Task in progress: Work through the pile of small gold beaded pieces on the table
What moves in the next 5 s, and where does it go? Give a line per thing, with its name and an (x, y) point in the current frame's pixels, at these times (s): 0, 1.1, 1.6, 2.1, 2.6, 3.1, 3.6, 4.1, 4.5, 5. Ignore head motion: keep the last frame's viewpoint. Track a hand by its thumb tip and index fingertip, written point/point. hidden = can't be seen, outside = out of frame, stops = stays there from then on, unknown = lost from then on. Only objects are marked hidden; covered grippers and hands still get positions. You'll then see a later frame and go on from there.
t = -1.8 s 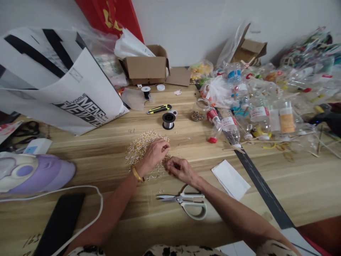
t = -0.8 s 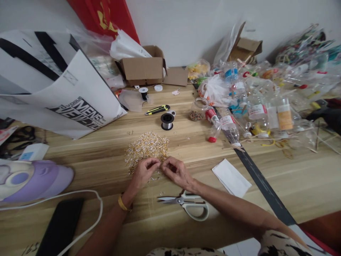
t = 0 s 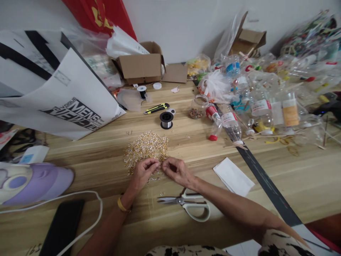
left hand: (160, 165)/(159, 165) (160, 165)/(160, 167) (160, 166)/(160, 167) (159, 166)/(159, 168) (162, 168)/(161, 170) (153, 164)/(155, 164) (145, 160)/(146, 162) (145, 163)/(148, 162) (145, 161)/(149, 161) (153, 159)/(155, 160)

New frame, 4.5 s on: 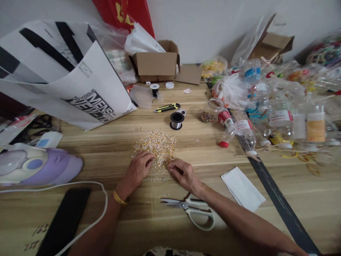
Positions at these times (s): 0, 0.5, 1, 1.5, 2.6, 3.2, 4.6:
left hand: (152, 159)/(156, 160) (160, 158)/(162, 159) (159, 158)/(160, 160) (159, 158)/(160, 158) (162, 162)/(164, 161) (164, 167)/(166, 166) (167, 170)/(170, 172)

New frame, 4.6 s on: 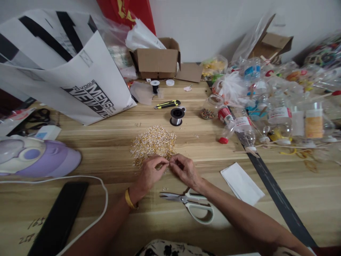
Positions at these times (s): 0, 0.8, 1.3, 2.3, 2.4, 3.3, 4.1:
right hand: (171, 164)/(170, 165) (172, 163)/(172, 166) (172, 163)/(171, 154) (172, 163)/(170, 164) stops

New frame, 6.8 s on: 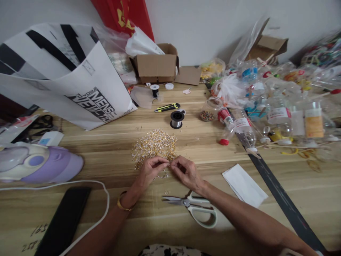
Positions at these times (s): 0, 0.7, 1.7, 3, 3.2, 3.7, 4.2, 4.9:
left hand: (168, 165)/(169, 164) (168, 165)/(169, 164) (169, 166)/(170, 163) (169, 166)/(169, 168) (171, 167)/(171, 170) (170, 166)/(170, 169) (167, 176)/(164, 178) (159, 178)/(159, 181)
right hand: (173, 167)/(172, 169) (173, 167)/(172, 169) (171, 168)/(171, 167) (171, 167)/(172, 168) (174, 164)/(172, 166) (171, 172)/(169, 167) (174, 165)/(174, 167) (176, 161)/(175, 162)

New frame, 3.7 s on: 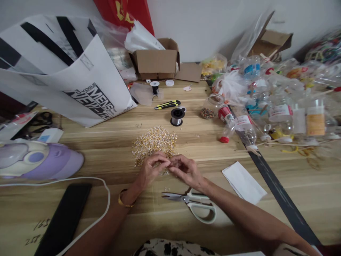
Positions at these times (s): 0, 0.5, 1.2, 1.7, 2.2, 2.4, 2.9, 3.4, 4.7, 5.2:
left hand: (171, 163)/(170, 166) (167, 173)/(164, 175) (159, 175)/(159, 178) (156, 178)/(161, 177) (149, 176)/(152, 179) (148, 175)/(149, 178) (143, 174)/(143, 178) (159, 170)/(159, 175) (157, 172)/(157, 177) (161, 174)/(161, 178)
right hand: (171, 169)/(169, 164) (174, 162)/(174, 165) (176, 158)/(175, 159) (176, 160)/(175, 162) (175, 161)/(174, 164) (174, 161)/(174, 164) (173, 161)/(174, 164) (173, 162)/(172, 165) stops

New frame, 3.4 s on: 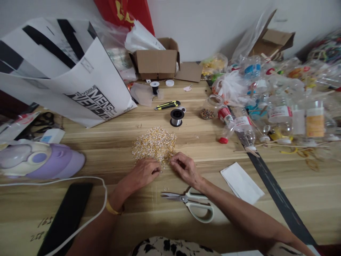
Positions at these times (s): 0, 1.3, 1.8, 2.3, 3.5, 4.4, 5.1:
left hand: (158, 171)/(158, 175) (157, 173)/(156, 177) (161, 174)/(160, 178) (157, 174)/(161, 177) (164, 167)/(165, 171) (161, 166)/(162, 171) (161, 165)/(159, 170)
right hand: (172, 163)/(171, 165) (171, 164)/(170, 167) (171, 165)/(170, 167) (171, 164)/(170, 167) (167, 169)/(167, 170) (169, 166)/(168, 171) (170, 166)/(169, 170)

